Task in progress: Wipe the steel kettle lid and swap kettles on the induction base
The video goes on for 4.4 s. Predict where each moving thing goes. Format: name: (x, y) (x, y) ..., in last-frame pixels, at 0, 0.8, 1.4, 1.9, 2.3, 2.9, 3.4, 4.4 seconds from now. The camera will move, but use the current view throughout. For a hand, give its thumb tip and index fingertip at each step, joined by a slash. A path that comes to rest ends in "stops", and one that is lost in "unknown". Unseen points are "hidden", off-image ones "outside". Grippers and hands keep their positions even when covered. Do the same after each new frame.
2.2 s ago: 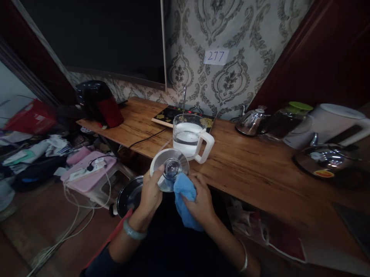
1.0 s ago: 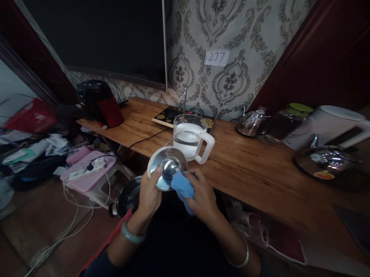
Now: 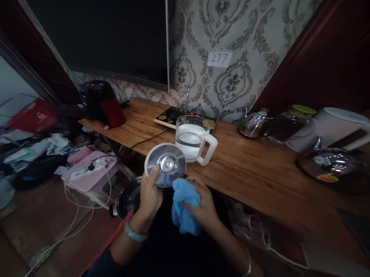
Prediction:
round steel and white kettle lid: (165, 164) (179, 175) (174, 167) (172, 167) (173, 168) (173, 167) (181, 182) (174, 169)
blue cloth: (186, 204) (203, 190) (186, 206) (183, 203) (195, 180) (194, 200) (207, 193) (198, 190)
left hand: (160, 163)/(161, 160) (179, 169)/(180, 168) (169, 164)/(170, 163) (168, 166)/(168, 165) (168, 165)/(167, 162) (168, 166)/(168, 161) (178, 171)/(182, 173) (166, 166)/(169, 164)
right hand: (182, 199)/(179, 186) (200, 179)/(198, 169) (186, 204)/(181, 187) (182, 201)/(176, 187) (197, 185)/(189, 171) (197, 181)/(197, 178) (202, 181)/(200, 171) (195, 186)/(194, 173)

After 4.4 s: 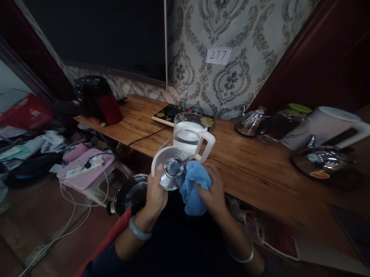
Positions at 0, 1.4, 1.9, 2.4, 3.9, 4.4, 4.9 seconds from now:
round steel and white kettle lid: (171, 167) (170, 167) (173, 168) (179, 166) (173, 168) (177, 164) (172, 166)
blue cloth: (195, 187) (179, 204) (175, 204) (183, 194) (199, 181) (182, 194) (177, 201)
left hand: (163, 163)/(167, 161) (163, 162)/(167, 167) (161, 167)/(168, 166) (171, 178)/(169, 179) (153, 155)/(168, 154) (165, 164)/(172, 169) (155, 158)/(168, 161)
right hand: (192, 183)/(192, 170) (182, 208)/(171, 193) (174, 207)/(167, 193) (183, 193)/(172, 180) (200, 181)/(194, 166) (182, 194)/(174, 177) (184, 203)/(172, 193)

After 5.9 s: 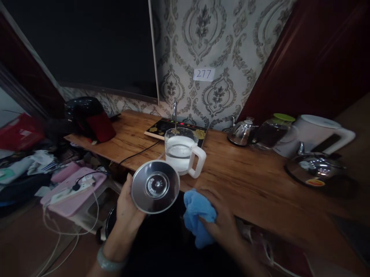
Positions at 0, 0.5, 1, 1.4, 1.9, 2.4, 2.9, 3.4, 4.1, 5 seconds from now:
round steel and white kettle lid: (156, 186) (142, 186) (142, 184) (134, 171) (170, 128) (182, 134) (184, 136) (183, 137) (176, 136) (179, 137)
blue cloth: (199, 215) (218, 184) (220, 182) (224, 175) (215, 179) (217, 177) (218, 178) (215, 180) (219, 183) (219, 183)
left hand: (135, 172)/(144, 165) (122, 178)/(133, 170) (123, 178)/(132, 169) (106, 166)/(120, 161) (175, 137)/(174, 123) (189, 144)/(187, 134) (192, 149)/(191, 138) (176, 133)/(180, 130) (169, 135)/(167, 128) (169, 136)/(167, 129)
right hand: (199, 211)/(192, 193) (221, 183)/(226, 169) (221, 181)/(221, 168) (222, 179)/(229, 163) (221, 186)/(218, 179) (221, 190)/(217, 184) (220, 190)/(216, 185) (218, 177)/(213, 171) (178, 137)/(177, 131) (178, 129)/(181, 136)

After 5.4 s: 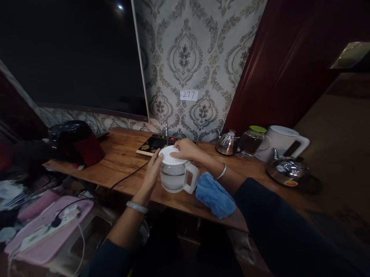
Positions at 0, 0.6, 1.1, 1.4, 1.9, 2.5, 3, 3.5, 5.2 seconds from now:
round steel and white kettle lid: (172, 155) (174, 153) (176, 149) (169, 146) (172, 149) (179, 150) (173, 156) (177, 158) (175, 154)
left hand: (162, 154)/(162, 149) (159, 152)/(161, 149) (173, 155)/(165, 146) (176, 154)/(165, 141) (162, 149)/(165, 139) (164, 147)/(170, 140) (165, 150)/(172, 147) unknown
right hand: (171, 155)/(173, 150) (171, 152)/(176, 151) (171, 143)/(180, 148) (169, 146)/(177, 145) (190, 140)/(188, 139) (194, 146)/(193, 142) (194, 162)/(193, 151) (191, 150)/(186, 147) (186, 151)/(183, 149)

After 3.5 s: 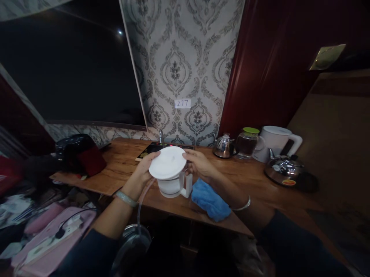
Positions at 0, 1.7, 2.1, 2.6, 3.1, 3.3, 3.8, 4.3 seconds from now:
blue cloth: (210, 200) (210, 200) (210, 200) (210, 200) (210, 200) (208, 200) (212, 195) (184, 221)

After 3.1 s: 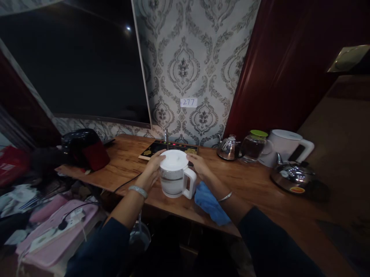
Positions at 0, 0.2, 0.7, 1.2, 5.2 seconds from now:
round steel and white kettle lid: (174, 160) (174, 161) (174, 161) (174, 161) (270, 144)
blue cloth: (211, 204) (213, 203) (216, 198) (190, 224) hidden
glass kettle with white handle: (175, 179) (175, 179) (175, 179) (175, 179) (277, 156)
left hand: (167, 157)/(167, 151) (157, 161)/(157, 157) (175, 201)/(176, 201) (185, 234)/(190, 208) unknown

